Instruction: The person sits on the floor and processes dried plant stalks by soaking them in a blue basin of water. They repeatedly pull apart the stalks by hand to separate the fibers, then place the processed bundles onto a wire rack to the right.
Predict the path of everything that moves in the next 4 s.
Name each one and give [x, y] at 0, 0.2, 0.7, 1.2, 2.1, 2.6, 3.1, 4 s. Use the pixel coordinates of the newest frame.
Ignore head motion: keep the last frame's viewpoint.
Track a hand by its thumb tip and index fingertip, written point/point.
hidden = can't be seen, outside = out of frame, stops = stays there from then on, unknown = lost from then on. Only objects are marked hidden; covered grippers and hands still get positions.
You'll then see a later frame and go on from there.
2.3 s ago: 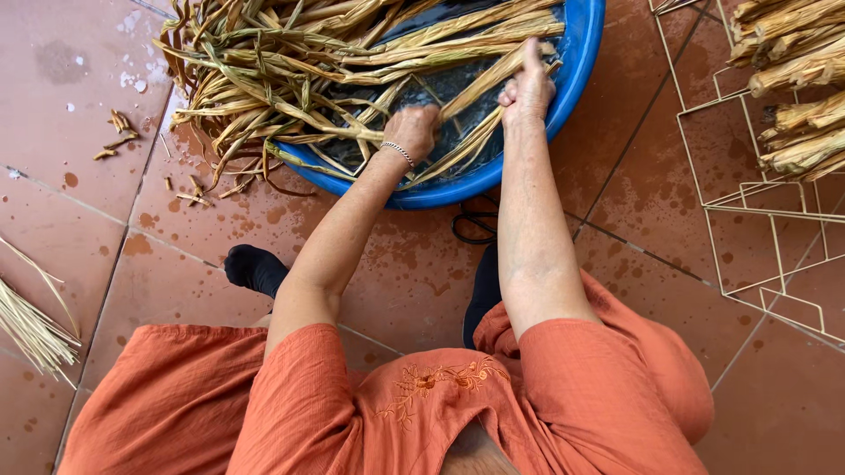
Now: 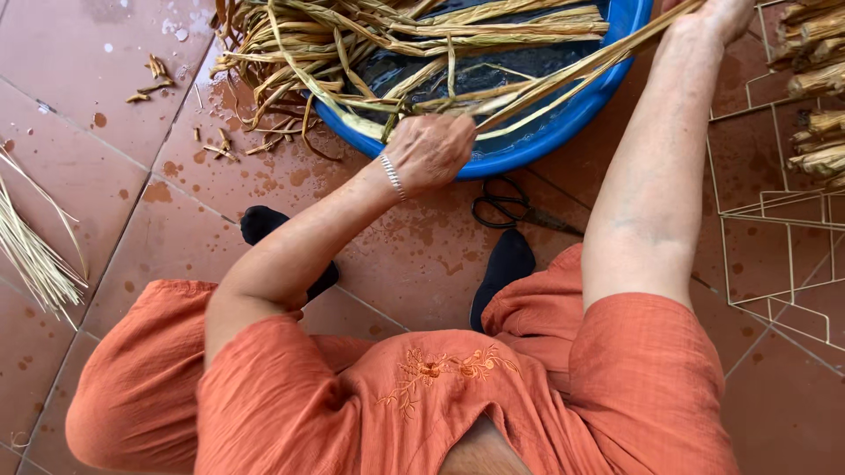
thick bundle of dried stalks: [541, 87] [533, 97] [516, 120] [503, 111] [505, 88] [530, 65] [557, 94] [484, 132]
left hand: [466, 132]/[450, 143] [419, 142]/[403, 159] [352, 108]/[352, 108] [438, 103]/[447, 59] [528, 13]/[518, 23] [526, 61]/[510, 73] [466, 144]/[453, 147] [485, 90]/[482, 86]
right hand: outside outside [608, 6]/[604, 29] [581, 28]/[572, 44] outside outside outside/[702, 8] [550, 68]/[545, 79]

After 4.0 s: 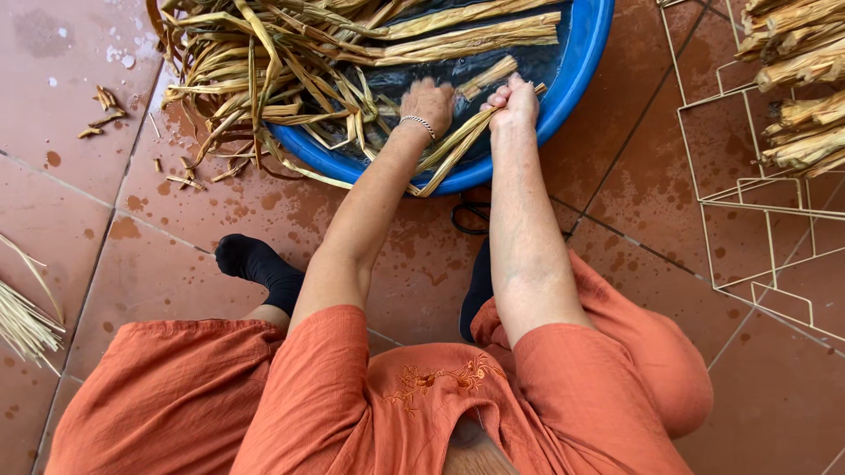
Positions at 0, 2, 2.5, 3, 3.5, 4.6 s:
thick bundle of dried stalks: [456, 139] [551, 48] [596, 51] [559, 131] [560, 143] [526, 132]
left hand: [452, 99]/[449, 94] [494, 48]/[483, 63] outside/[420, 9] [513, 12]/[494, 36] [431, 57]/[436, 33] [487, 105]/[480, 102]

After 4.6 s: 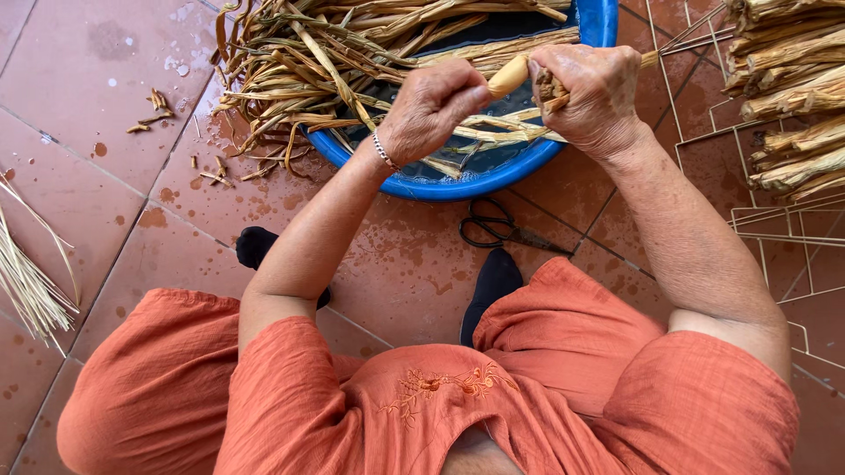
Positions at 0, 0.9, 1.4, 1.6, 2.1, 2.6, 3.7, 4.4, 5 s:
thick bundle of dried stalks: [518, 121] [514, 116] [563, 117] [578, 126] [556, 136] [516, 129] [511, 127] [577, 105] [555, 120]
left hand: [485, 95]/[481, 95] [502, 80]/[502, 70] [446, 76]/[445, 58] [447, 61]/[444, 49] [455, 36]/[457, 15] [467, 82]/[467, 100] [494, 102]/[502, 67] [449, 29]/[453, 14] [473, 156]/[491, 150]
right hand: [534, 61]/[535, 63] [507, 80]/[522, 85] [583, 59]/[597, 20] [573, 79]/[580, 31] [523, 88]/[518, 82] [523, 63]/[523, 68] [515, 74]/[514, 71] [589, 21]/[596, 8] outside

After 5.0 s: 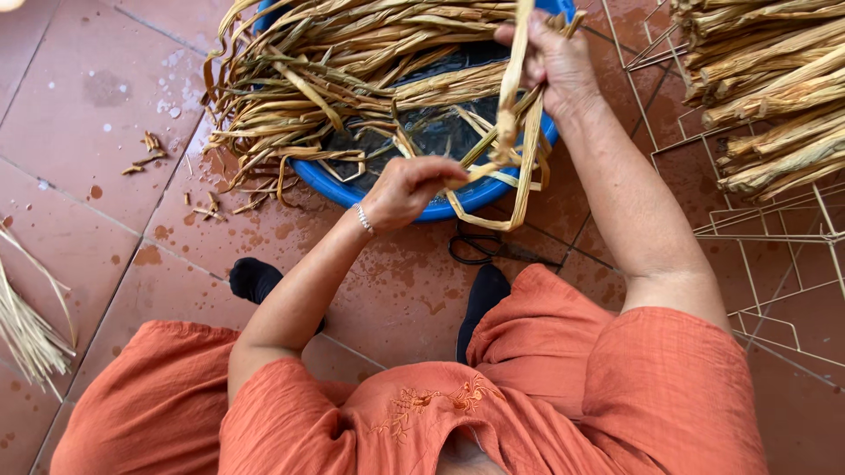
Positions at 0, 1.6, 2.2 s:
thick bundle of dried stalks: [522, 139] [471, 86] [441, 134]
left hand: [446, 179]/[463, 171] [404, 120]/[409, 116] [383, 181]/[363, 110]

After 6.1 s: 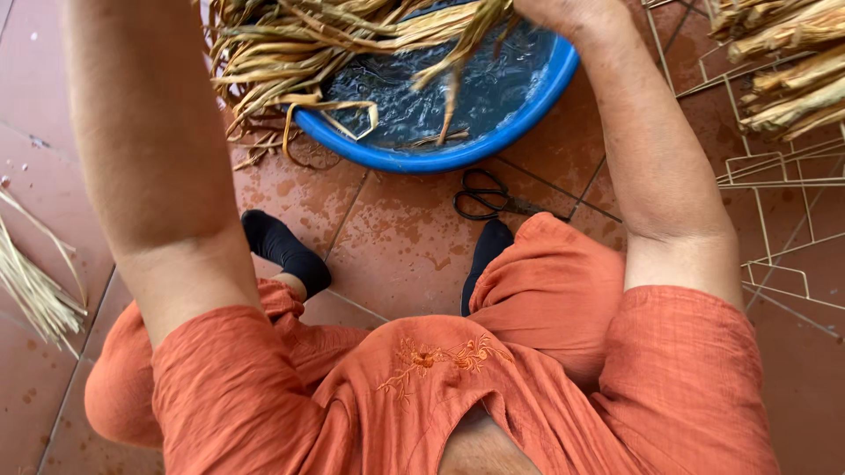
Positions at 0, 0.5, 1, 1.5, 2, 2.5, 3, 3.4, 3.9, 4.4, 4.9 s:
thick bundle of dried stalks: [478, 29] [292, 5] [542, 71] outside outside outside outside [824, 119] [776, 176] stops
thin bundle of dried stalks: [416, 29] [416, 29] [416, 29] [416, 29] [416, 29] [416, 29] [416, 29] [416, 29] [416, 29] [436, 37] [443, 82]
left hand: [217, 37]/outside outside outside outside [708, 102]/[827, 82] [488, 126]/[535, 85] [473, 163]/[515, 126] [451, 167]/[493, 136] [389, 79]/[404, 53] [429, 57]/[428, 48] [436, 98]/[438, 93]
right hand: [491, 11]/outside [455, 42]/[448, 35] [694, 46]/[688, 15] outside outside unknown

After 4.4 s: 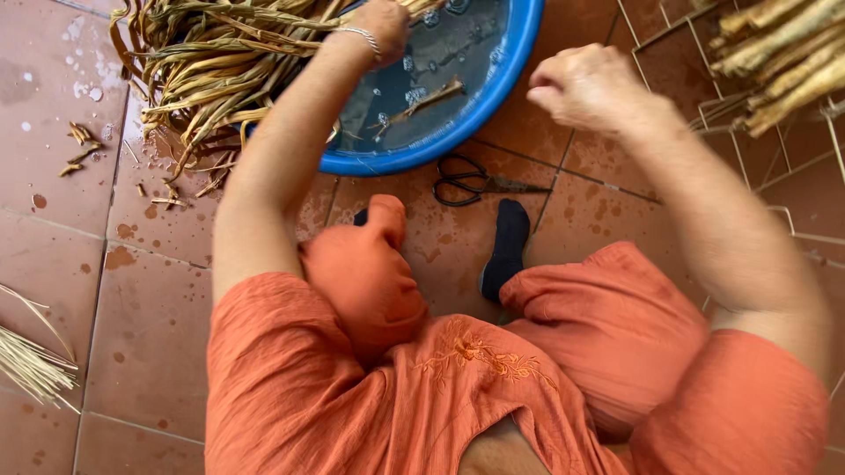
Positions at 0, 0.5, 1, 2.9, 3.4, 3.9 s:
thin bundle of dried stalks: [407, 11] [422, 61] [431, 38] [456, 53] [419, 59] [417, 61]
left hand: [402, 33]/[400, 25] [416, 76]/[417, 70] [437, 50]/[433, 42] [442, 64]/[441, 86] [390, 62]/[389, 35] [389, 55]/[389, 55]
right hand: [534, 93]/[538, 83] [475, 26]/[473, 31] [469, 30]/[481, 25] outside [461, 58]/[460, 52] [458, 51]/[460, 67]

